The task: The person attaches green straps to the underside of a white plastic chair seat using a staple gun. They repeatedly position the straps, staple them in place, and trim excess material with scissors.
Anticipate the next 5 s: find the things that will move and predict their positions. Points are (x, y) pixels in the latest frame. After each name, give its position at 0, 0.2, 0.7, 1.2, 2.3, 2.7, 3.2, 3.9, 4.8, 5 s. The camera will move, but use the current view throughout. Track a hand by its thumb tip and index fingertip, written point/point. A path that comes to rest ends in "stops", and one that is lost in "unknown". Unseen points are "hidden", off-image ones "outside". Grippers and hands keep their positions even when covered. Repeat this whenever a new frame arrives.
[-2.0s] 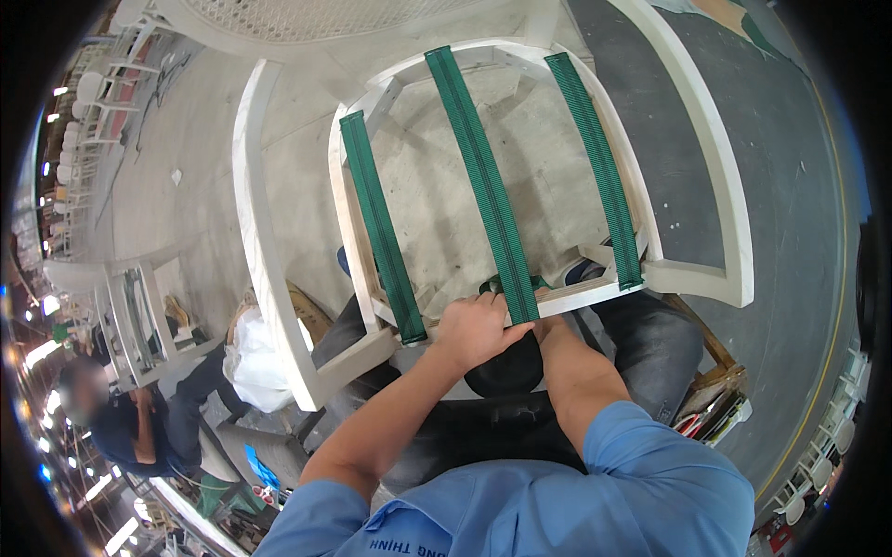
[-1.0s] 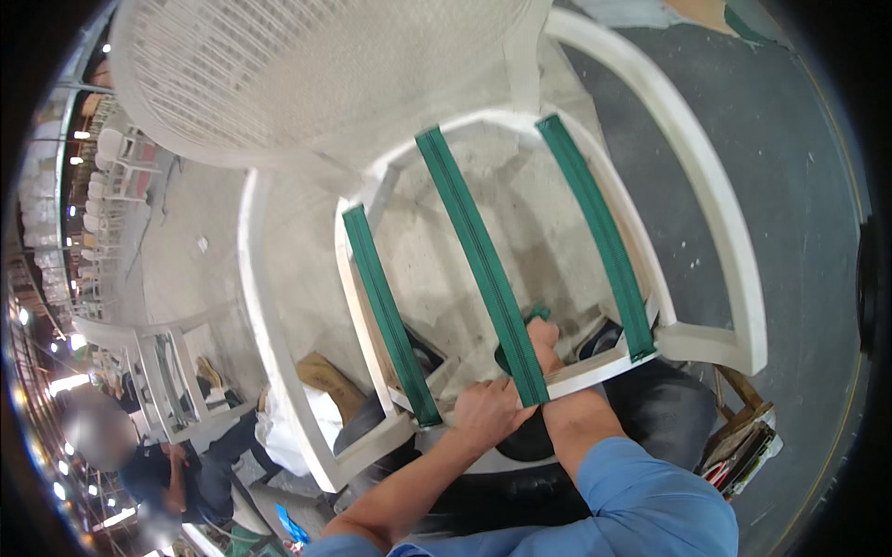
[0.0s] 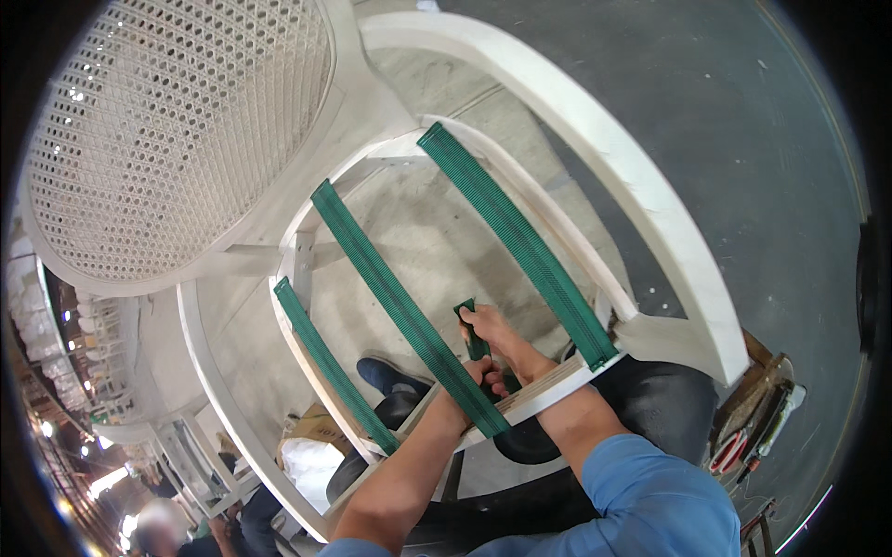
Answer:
green webbing strap: (407, 315) (411, 301) (404, 301) (428, 303) (448, 268) (448, 269) (445, 266) (433, 282) (400, 346) (399, 330)
gray pneumatic staple gun: (775, 418) (775, 418) (775, 418) (795, 404) (550, 442) (550, 443) (534, 450) (616, 509) (575, 491) (554, 470)
left hand: (489, 356)/(494, 367) (489, 356)/(487, 354) (486, 324)/(490, 340) (502, 326)/(502, 341) (521, 309)/(521, 323) (520, 308)/(522, 324) (517, 309)/(518, 326) (468, 357)/(464, 356) (480, 436)/(493, 437) (450, 383)/(467, 388)
right hand: (458, 307)/(459, 323) (495, 330)/(479, 347) (773, 421)/(775, 410) (788, 421)/(794, 411) (516, 456)/(531, 444) (516, 458)/(532, 436) (505, 467)/(516, 422) (582, 520)/(605, 464) (551, 499)/(563, 472) (523, 473)/(537, 459)

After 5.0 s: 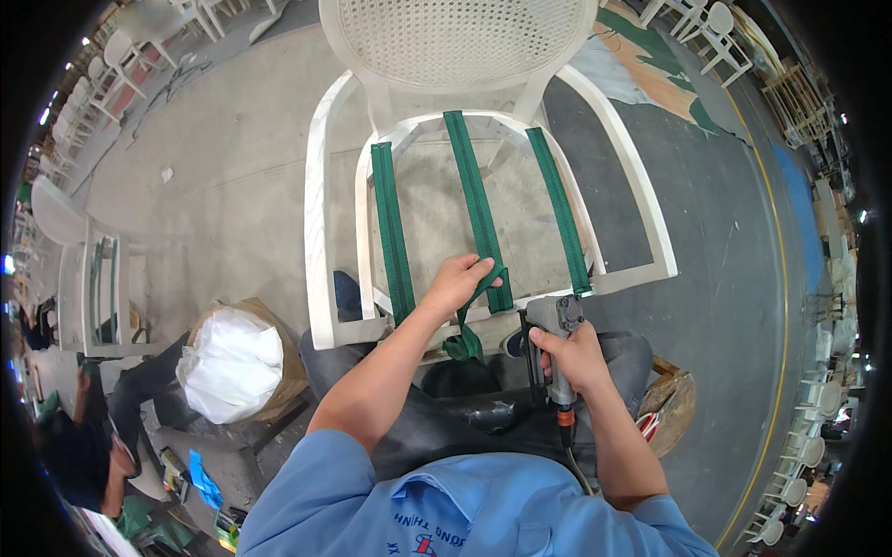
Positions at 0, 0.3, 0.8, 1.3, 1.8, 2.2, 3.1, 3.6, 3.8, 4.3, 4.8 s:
green webbing strap: (479, 209) (480, 208) (480, 211) (480, 211) (491, 215) (487, 219) (510, 228) (525, 230) (520, 236) (519, 231) (513, 227)
gray pneumatic staple gun: (556, 334) (532, 313) (520, 310) (498, 318) (675, 370) (719, 455) (691, 426) stops
red and white scissors: (649, 423) (649, 423) (649, 423) (649, 423) (649, 423) (649, 423) (649, 423) (651, 422) (652, 427) (603, 349) (544, 313)
left hand: (492, 260)/(494, 274) (495, 262)/(497, 279) (493, 258)/(498, 270) (495, 256)/(499, 268) (508, 295)/(487, 261) (485, 298)/(471, 276) (501, 338)/(483, 324) (499, 317)/(505, 324) (486, 306)/(491, 316) (506, 278)/(509, 290) (492, 295)/(494, 308)
right hand: (532, 333)/(537, 333) (518, 327)/(526, 327) (516, 329)/(526, 326) (505, 332)/(515, 324) (657, 355)/(654, 354) (705, 434)/(702, 437) (677, 421)/(685, 427) (632, 429)/(659, 411) (642, 425)/(661, 407) (591, 362)/(604, 329) (547, 324)/(541, 295)

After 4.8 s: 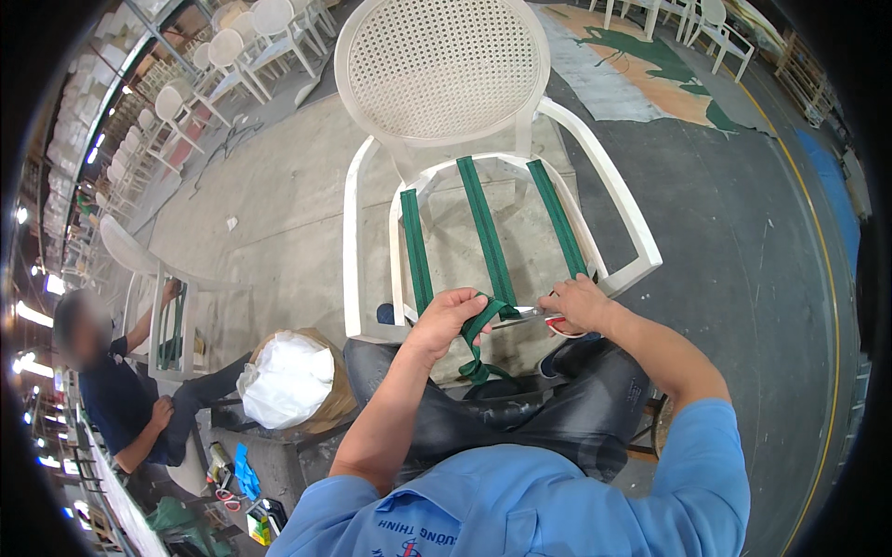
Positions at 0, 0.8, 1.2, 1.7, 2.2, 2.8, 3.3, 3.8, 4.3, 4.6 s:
green webbing strap: hidden (454, 342) (496, 359) (492, 355) (480, 283) (475, 310) (466, 330) (466, 336) (471, 319) (478, 297)
red and white scissors: (544, 316) (632, 370) (681, 433) (674, 420) (673, 426) (673, 426) (673, 426) (673, 426) (673, 426) hidden
left hand: (484, 296)/(488, 307) (458, 301)/(452, 305) (496, 307)/(485, 310) (496, 326)/(486, 333) (465, 274)/(471, 278) (466, 339)/(467, 328) (456, 323)/(440, 294) (449, 319)/(452, 317) (457, 291)/(454, 286) (455, 251)/(451, 249)
right hand: (555, 330)/(549, 305) (608, 369)/(631, 348) (671, 429)/(690, 423) (676, 412)/(693, 400) (477, 370)/(473, 352) (481, 316)/(477, 317) (474, 327)/(478, 329) (474, 314)/(477, 305) (478, 284)/(477, 275) (474, 243)/(474, 239)

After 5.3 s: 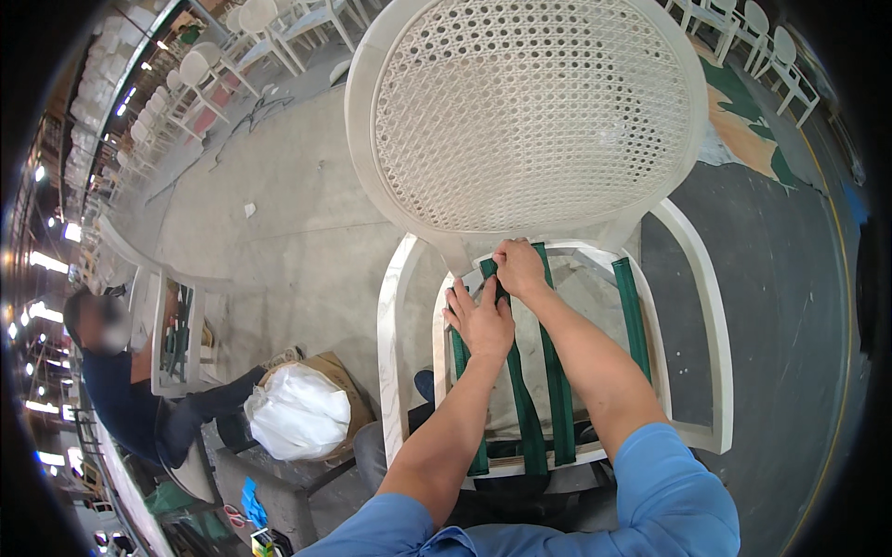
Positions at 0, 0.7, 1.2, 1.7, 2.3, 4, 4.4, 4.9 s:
green webbing strap: (521, 390) (519, 378) (519, 378) (518, 378) (524, 390) (534, 375) (530, 382) (530, 382)
gray pneumatic staple gun: (705, 538) (705, 538) (705, 538) (705, 538) (705, 538) (557, 274) (533, 260) (529, 261)
left hand: (501, 300)/(488, 275) (500, 287)/(488, 259) (498, 287)/(488, 260) (497, 285)/(488, 261) (499, 281)/(488, 255) (511, 274)/(503, 247) (500, 280)/(494, 248) (501, 279)/(494, 248)
right hand: (498, 255)/(499, 255) (500, 253)/(503, 252) (506, 283)/(502, 257) (505, 284)/(501, 256) (609, 422)/(608, 409) (536, 274)/(544, 275) (513, 258)/(519, 265) (509, 261)/(514, 266)

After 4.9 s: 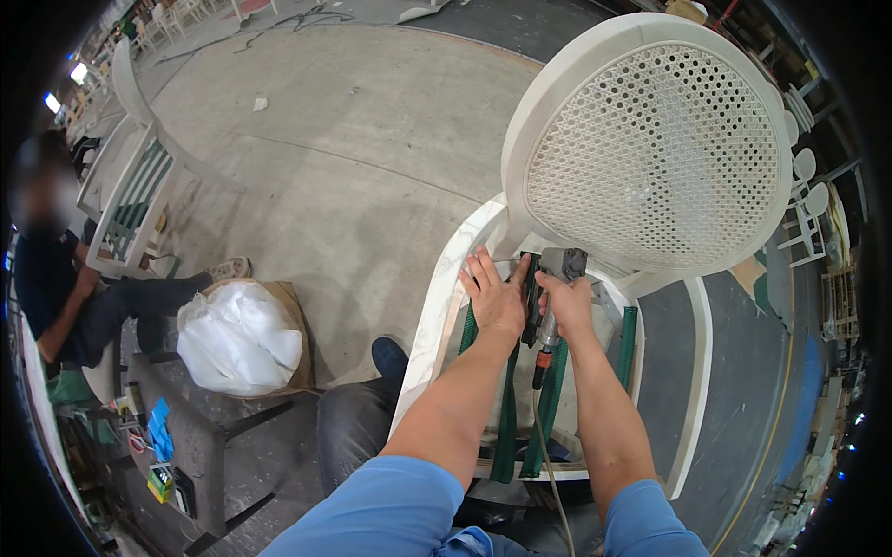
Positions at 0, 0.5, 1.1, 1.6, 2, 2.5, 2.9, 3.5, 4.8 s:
green webbing strap: (509, 393) (508, 394) (512, 377) (520, 378) (520, 379) (521, 377) (522, 379) (526, 380) (511, 369)
gray pneumatic staple gun: (555, 281) (554, 286) (556, 286) (547, 285) (548, 284) (543, 281) (543, 283) (561, 284) outside
left hand: (518, 286)/(523, 255) (520, 285)/(524, 255) (517, 412)/(493, 391) (514, 410)/(512, 405) (514, 413)/(511, 407) (515, 412)/(510, 409) (516, 412)/(512, 407) (518, 413)/(514, 410) (488, 440)/(488, 444)
right hand: (540, 274)/(541, 281) (537, 275)/(539, 283) (543, 269)/(548, 271) (538, 272)/(542, 274) (539, 273)/(543, 276) (533, 272)/(536, 278) (532, 273)/(535, 281) (548, 274)/(553, 281) (641, 555)/(633, 554)

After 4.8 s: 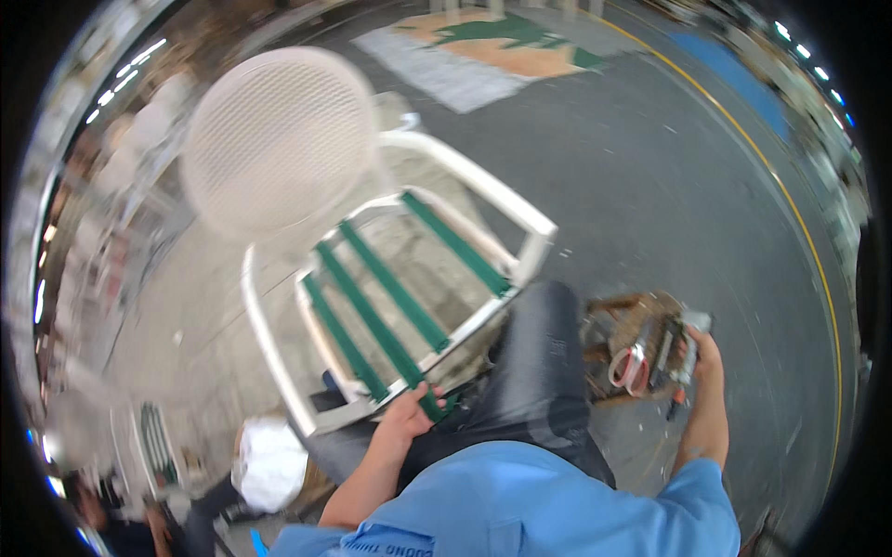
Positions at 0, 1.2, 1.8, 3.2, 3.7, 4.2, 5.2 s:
green webbing strap: (376, 327) (380, 327) (385, 325) (361, 296) (360, 300) (366, 297) (376, 324)
gray pneumatic staple gun: (684, 345) (673, 374) stops
left hand: (419, 379)/(427, 382) (441, 394)/(451, 400) (468, 407)/(464, 407) (426, 366)/(414, 332) (426, 371)/(415, 336) (427, 369)/(417, 338) (419, 364)/(427, 368)
right hand: (684, 321)/(678, 328) (536, 343)/(534, 332) (424, 390)/(434, 391) (431, 359)/(412, 380) (426, 344)/(410, 348) (428, 328)/(413, 334) (428, 322)/(414, 329)

